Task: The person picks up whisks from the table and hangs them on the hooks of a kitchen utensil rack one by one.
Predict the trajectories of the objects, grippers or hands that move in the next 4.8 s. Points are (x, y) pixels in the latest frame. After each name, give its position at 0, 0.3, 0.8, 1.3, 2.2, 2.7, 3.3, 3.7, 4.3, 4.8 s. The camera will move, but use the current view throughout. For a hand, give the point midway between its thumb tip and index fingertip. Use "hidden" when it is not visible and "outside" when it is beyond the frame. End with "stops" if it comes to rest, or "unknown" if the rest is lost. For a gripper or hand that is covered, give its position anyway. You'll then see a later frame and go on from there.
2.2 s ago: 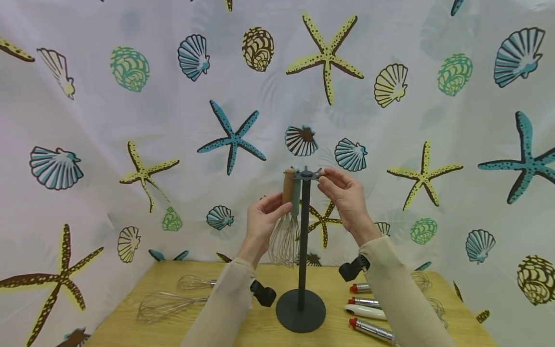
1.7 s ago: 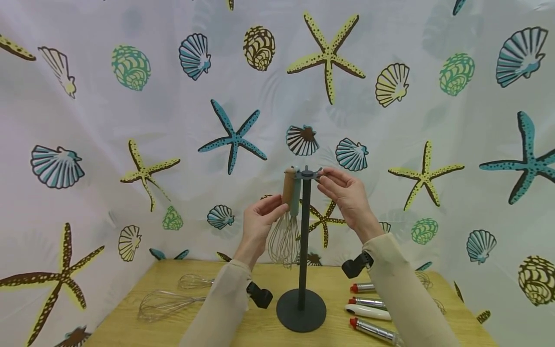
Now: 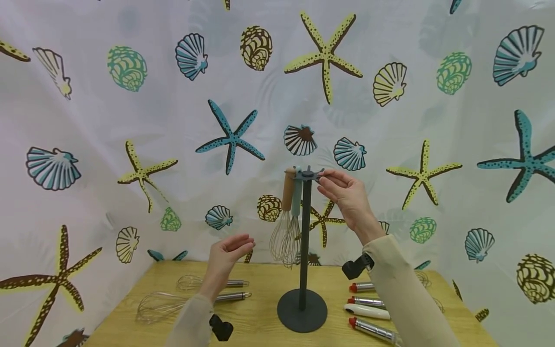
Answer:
large steel whisk: (184, 303) (184, 303) (184, 303) (184, 303) (207, 308) (208, 309) (209, 306) (213, 300) (220, 284) (228, 272)
left hand: (240, 232) (233, 240) (227, 254) (223, 267) (219, 288) (218, 294) (224, 287) (226, 280) (229, 260) (231, 250)

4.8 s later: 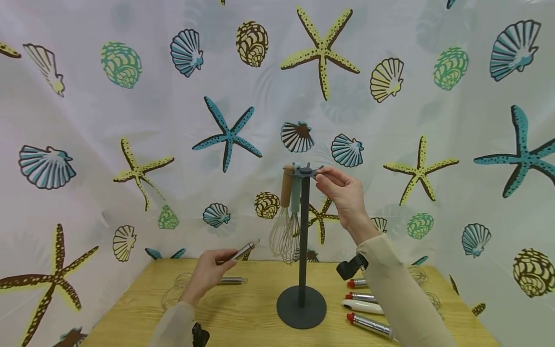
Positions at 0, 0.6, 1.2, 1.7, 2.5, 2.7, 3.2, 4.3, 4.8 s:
large steel whisk: (219, 270) (226, 265) (234, 258) (239, 256) (250, 250) (254, 247) (262, 239) (275, 227) (279, 224)
left hand: (228, 247) (231, 244) (232, 235) (234, 228) (244, 220) (249, 218) (255, 211) (267, 199) (272, 199)

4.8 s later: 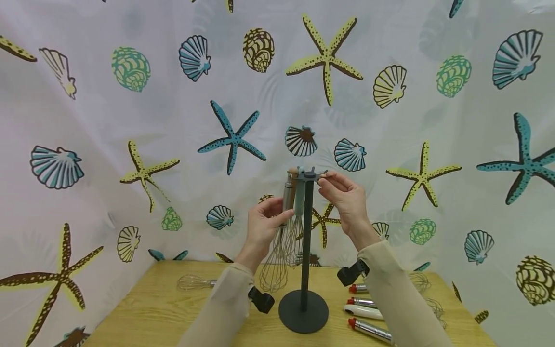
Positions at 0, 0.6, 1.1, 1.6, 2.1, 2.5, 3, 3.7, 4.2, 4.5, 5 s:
large steel whisk: (283, 227) (290, 229) stops
left hand: (276, 202) (280, 206) (280, 204) (279, 208) (275, 213) (271, 221) (258, 226) (242, 237) (233, 250) (227, 256) (222, 260)

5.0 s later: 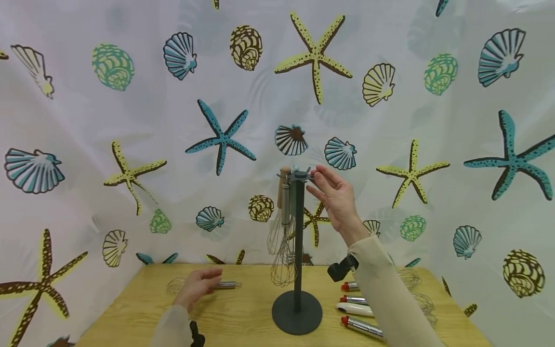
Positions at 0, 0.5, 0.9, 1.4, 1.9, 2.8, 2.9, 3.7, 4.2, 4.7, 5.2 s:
small steel whisk: (211, 285) (206, 286) (207, 289) (206, 293) (204, 301) (202, 310) (201, 311) (203, 313) (202, 304) (204, 287) (199, 279)
left hand: (214, 262) (207, 264) (207, 267) (206, 272) (205, 280) (210, 287) (210, 288) (212, 292) (217, 280) (214, 264) (214, 251)

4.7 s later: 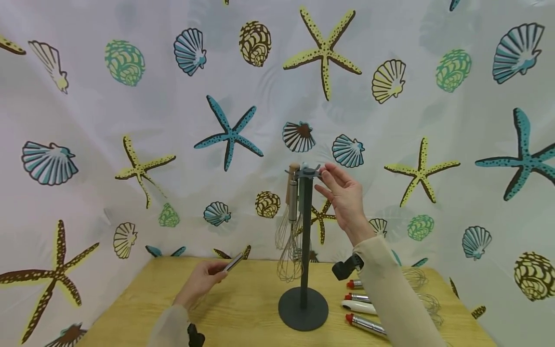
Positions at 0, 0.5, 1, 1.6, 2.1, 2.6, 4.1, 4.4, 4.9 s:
small steel whisk: (219, 276) (221, 263) (226, 254) (230, 246) (235, 241) (241, 237) (252, 224) (254, 223) (261, 219)
left hand: (221, 258) (220, 246) (223, 238) (226, 231) (231, 226) (236, 223) (244, 213) (246, 210) (251, 209)

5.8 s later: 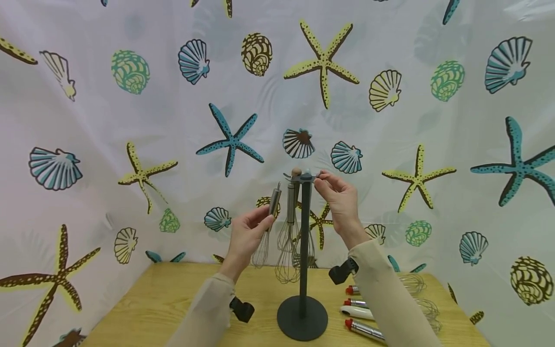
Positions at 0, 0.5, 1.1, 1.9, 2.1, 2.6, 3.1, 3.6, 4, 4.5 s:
small steel whisk: (271, 219) (275, 218) (279, 215) (285, 215) stops
left hand: (260, 208) (264, 208) (266, 203) (273, 206) (274, 207) (276, 207) (272, 206) (268, 202) (267, 199) (265, 197)
right hand: (300, 180) (300, 180) (299, 180) (299, 180) (299, 180) (299, 179) (301, 178) (306, 186) (304, 203) (308, 224)

